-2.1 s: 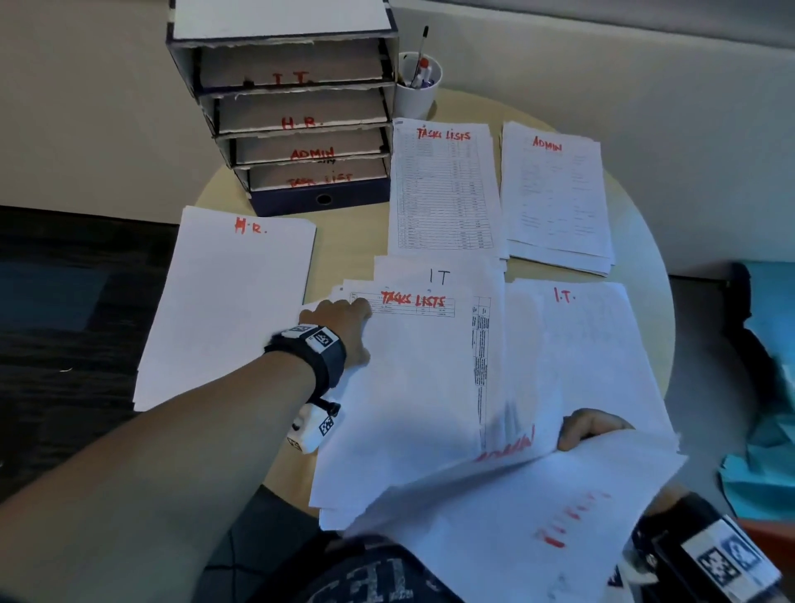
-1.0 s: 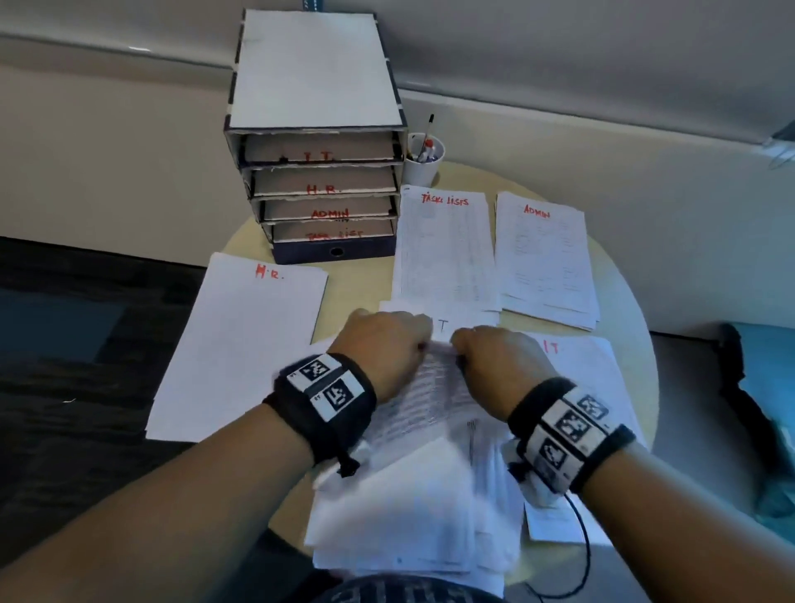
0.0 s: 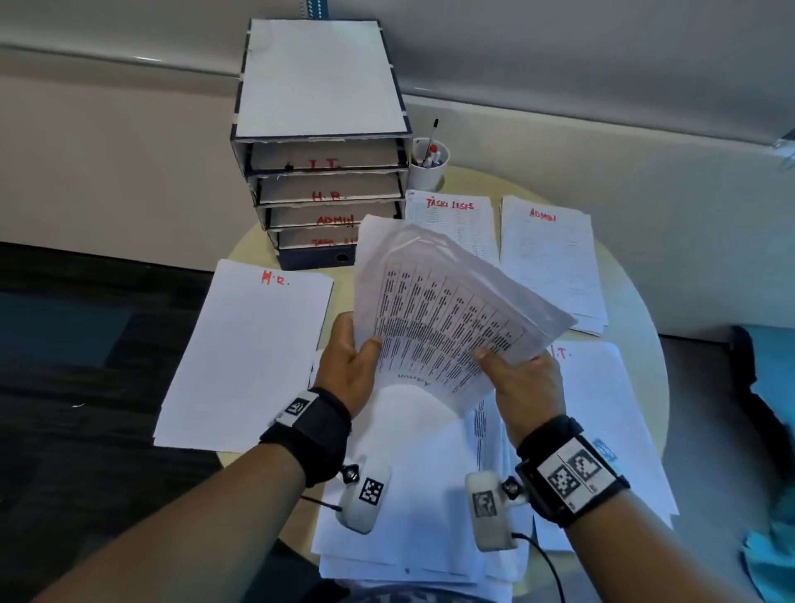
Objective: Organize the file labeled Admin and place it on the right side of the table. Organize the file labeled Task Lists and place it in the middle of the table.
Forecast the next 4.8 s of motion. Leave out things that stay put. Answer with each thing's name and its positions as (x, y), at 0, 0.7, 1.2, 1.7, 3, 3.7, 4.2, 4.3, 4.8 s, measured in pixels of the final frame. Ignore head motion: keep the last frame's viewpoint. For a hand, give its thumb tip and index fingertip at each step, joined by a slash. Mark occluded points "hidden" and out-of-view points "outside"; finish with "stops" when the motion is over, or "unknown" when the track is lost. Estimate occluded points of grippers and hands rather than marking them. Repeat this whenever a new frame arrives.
Admin paper bundle: (445, 317) (524, 389) (576, 276) (542, 252) stops
Task Lists paper bundle: (410, 460) (410, 460) (410, 460) (410, 460) (400, 440) (409, 449) (453, 454) (449, 451) (434, 480)
left hand: (371, 337)/(371, 325) (455, 319)/(467, 287) (400, 424)/(374, 407) (413, 435)/(390, 408) (356, 366)/(346, 384) (358, 381)/(352, 364) (357, 375)/(348, 364) (358, 367)/(354, 356) (348, 361)/(347, 370)
right hand: (476, 350)/(484, 337) (582, 367)/(593, 382) (622, 312)/(625, 320) (598, 280)/(618, 280) (463, 398)/(484, 375) (483, 382)/(493, 392) (535, 411)/(530, 399) (539, 404)/(530, 398) (511, 426)/(502, 413)

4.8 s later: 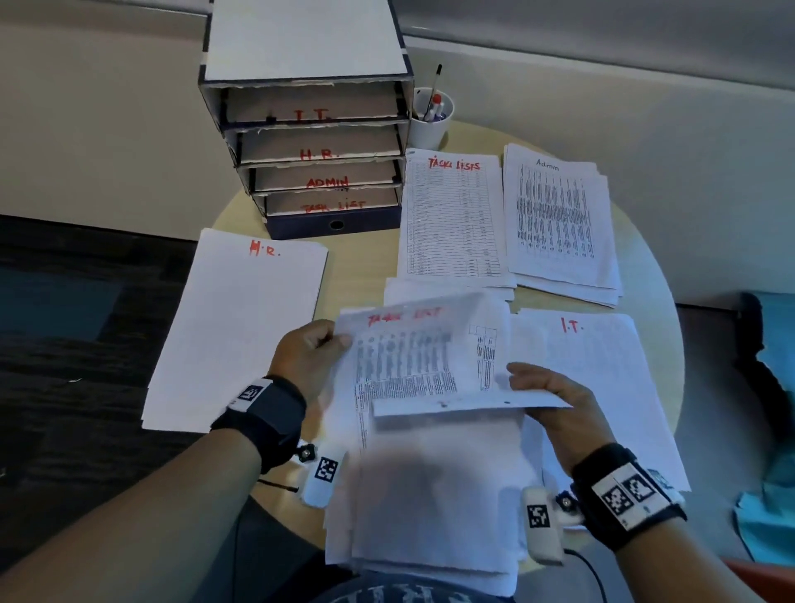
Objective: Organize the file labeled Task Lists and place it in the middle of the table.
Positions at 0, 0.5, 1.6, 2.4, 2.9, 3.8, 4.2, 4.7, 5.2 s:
Task Lists paper bundle: (437, 460) (451, 452) (444, 473) (450, 481) (437, 462) (450, 369) (441, 349) (477, 176) (457, 306)
left hand: (344, 338)/(343, 349) (368, 371)/(331, 336) (349, 368)/(356, 353) (349, 392)/(366, 388) (357, 398)/(352, 401) (377, 353)/(375, 354) (417, 286)/(424, 297) (394, 246)/(395, 231) (398, 295)/(388, 265)
right hand: (521, 406)/(512, 393) (522, 398)/(531, 360) (510, 409)/(504, 394) (513, 429)/(506, 413) (504, 414)/(499, 408) (539, 320)/(576, 299) (486, 303)/(470, 307) (539, 266)/(544, 248) (512, 324)/(524, 302)

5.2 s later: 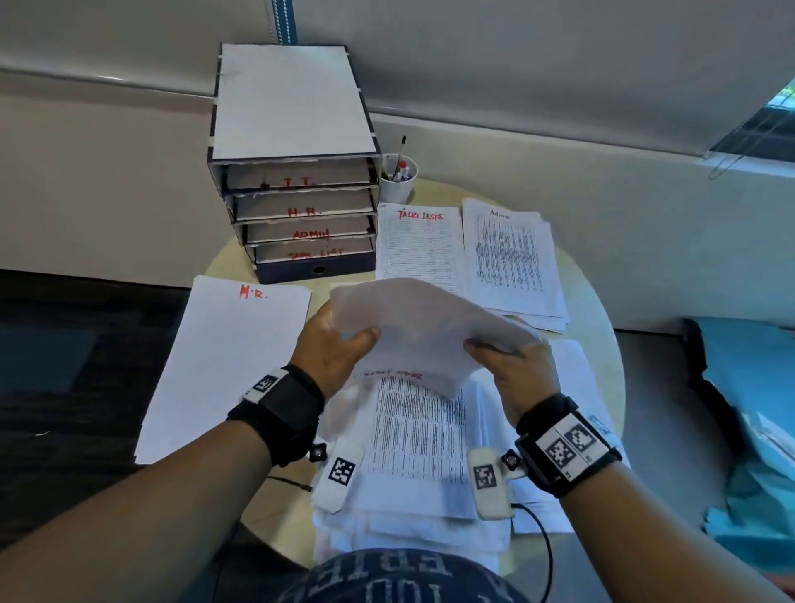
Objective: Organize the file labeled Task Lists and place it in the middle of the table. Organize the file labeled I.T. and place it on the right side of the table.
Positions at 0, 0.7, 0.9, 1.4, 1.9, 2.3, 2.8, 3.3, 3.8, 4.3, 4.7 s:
Task Lists paper bundle: (422, 333) (445, 315) (441, 345) (443, 363) (486, 363) (442, 261) (425, 262) stops
I.T. paper bundle: (420, 433) (420, 433) (420, 433) (420, 433) (420, 433) (420, 433) (420, 433) (414, 414) (386, 420) (382, 428) (438, 477)
left hand: (374, 325)/(365, 302) (356, 328)/(358, 333) (394, 319)/(398, 323) (412, 329)/(417, 335) (351, 331)/(356, 290) (359, 450)/(374, 393) (359, 451)/(371, 393) (391, 395)/(358, 368) (355, 390)/(339, 403) (341, 400)/(352, 389) (374, 405)/(337, 371)
right hand: (466, 345)/(475, 327) (507, 336)/(525, 323) (495, 341)/(516, 281) (504, 404)/(497, 388) (545, 352)/(545, 361) (488, 284)/(491, 292) (475, 292)/(489, 284) (448, 412)/(471, 380) (447, 412)/(454, 392) (437, 408)/(450, 390) (471, 427)/(475, 416)

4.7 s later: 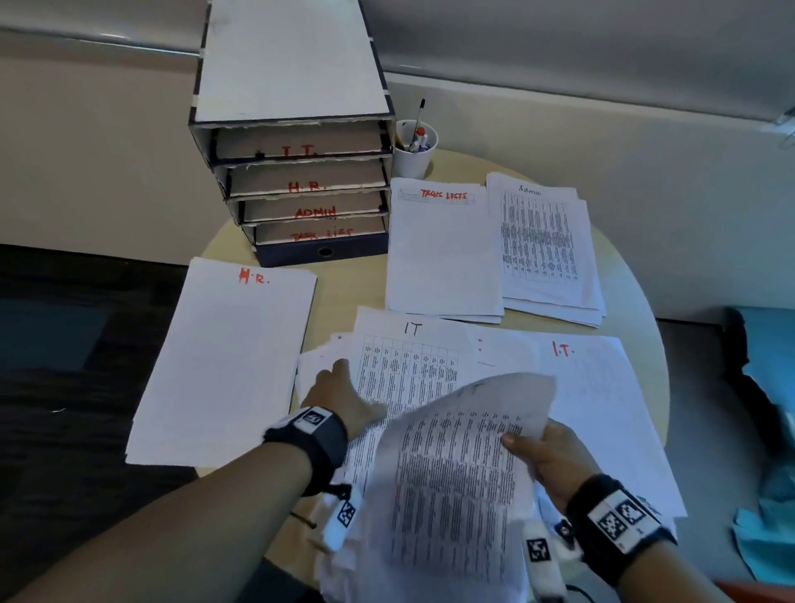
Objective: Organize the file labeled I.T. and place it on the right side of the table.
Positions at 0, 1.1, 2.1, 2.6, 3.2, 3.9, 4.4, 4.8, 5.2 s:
I.T. paper bundle: (453, 487) (435, 431) (474, 502) (479, 492) (461, 494) (454, 507) (459, 474) (463, 477) (456, 487)
left hand: (384, 408)/(344, 366) (362, 382)/(350, 377) (391, 395)/(390, 385) (423, 406)/(407, 388) (350, 389)/(328, 399) (345, 409)/(341, 405) (378, 404)/(344, 368) (354, 390)/(336, 381) (334, 381)/(321, 403)
right hand: (495, 438)/(498, 423) (485, 389)/(489, 386) (548, 455)/(542, 439) (532, 460)/(535, 453) (513, 447)/(508, 429) (503, 454)/(510, 446) (508, 425)/(509, 414) (513, 433)/(515, 417) (503, 447)/(502, 429)

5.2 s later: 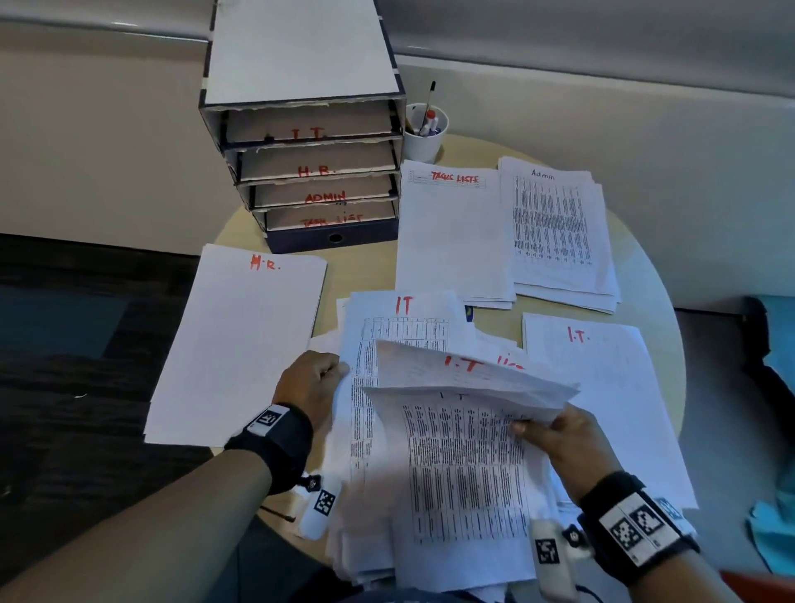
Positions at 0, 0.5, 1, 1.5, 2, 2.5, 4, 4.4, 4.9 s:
I.T. paper bundle: (466, 470) (459, 469) (471, 454) (463, 468) (454, 469) (462, 489) (427, 357) (452, 329) (499, 145)
left hand: (344, 365)/(331, 386) (365, 402)/(375, 391) (370, 381)/(343, 349) (321, 364)/(316, 344) (353, 412)/(353, 408) (394, 385)/(379, 367) (377, 334)/(377, 329) (394, 250)/(389, 252) (378, 211)/(380, 194)
right hand: (513, 431)/(513, 412) (507, 420)/(505, 398) (517, 409)/(520, 398) (514, 428)/(512, 402) (503, 423)/(500, 376) (536, 441)/(524, 421) (512, 318)/(565, 266) (518, 279)/(508, 293) (516, 265)/(522, 237)

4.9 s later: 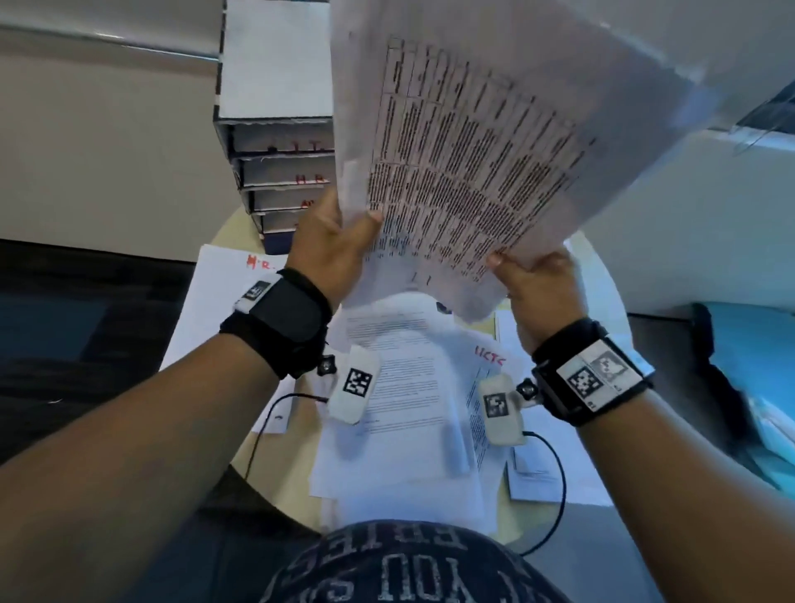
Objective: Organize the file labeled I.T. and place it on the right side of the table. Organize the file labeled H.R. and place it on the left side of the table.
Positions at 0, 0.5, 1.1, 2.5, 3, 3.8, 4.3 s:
I.T. paper bundle: (472, 162) (414, 277) (430, 299) (559, 384) stops
H.R. sheet with paragraphs: (395, 398) (395, 398) (395, 398) (395, 398) (387, 319) (425, 426) (425, 443)
left hand: (375, 211)/(376, 198) (359, 274)/(358, 249) (366, 295)/(368, 296) (368, 389)/(330, 366) (326, 356)/(324, 372) (374, 385)/(339, 352) (345, 355)/(329, 378)
right hand: (486, 257)/(491, 235) (457, 294)/(470, 282) (522, 305)/(567, 273) (584, 398)/(603, 383) (450, 369)/(461, 354) (482, 406)/(482, 401) (483, 419)/(481, 412)

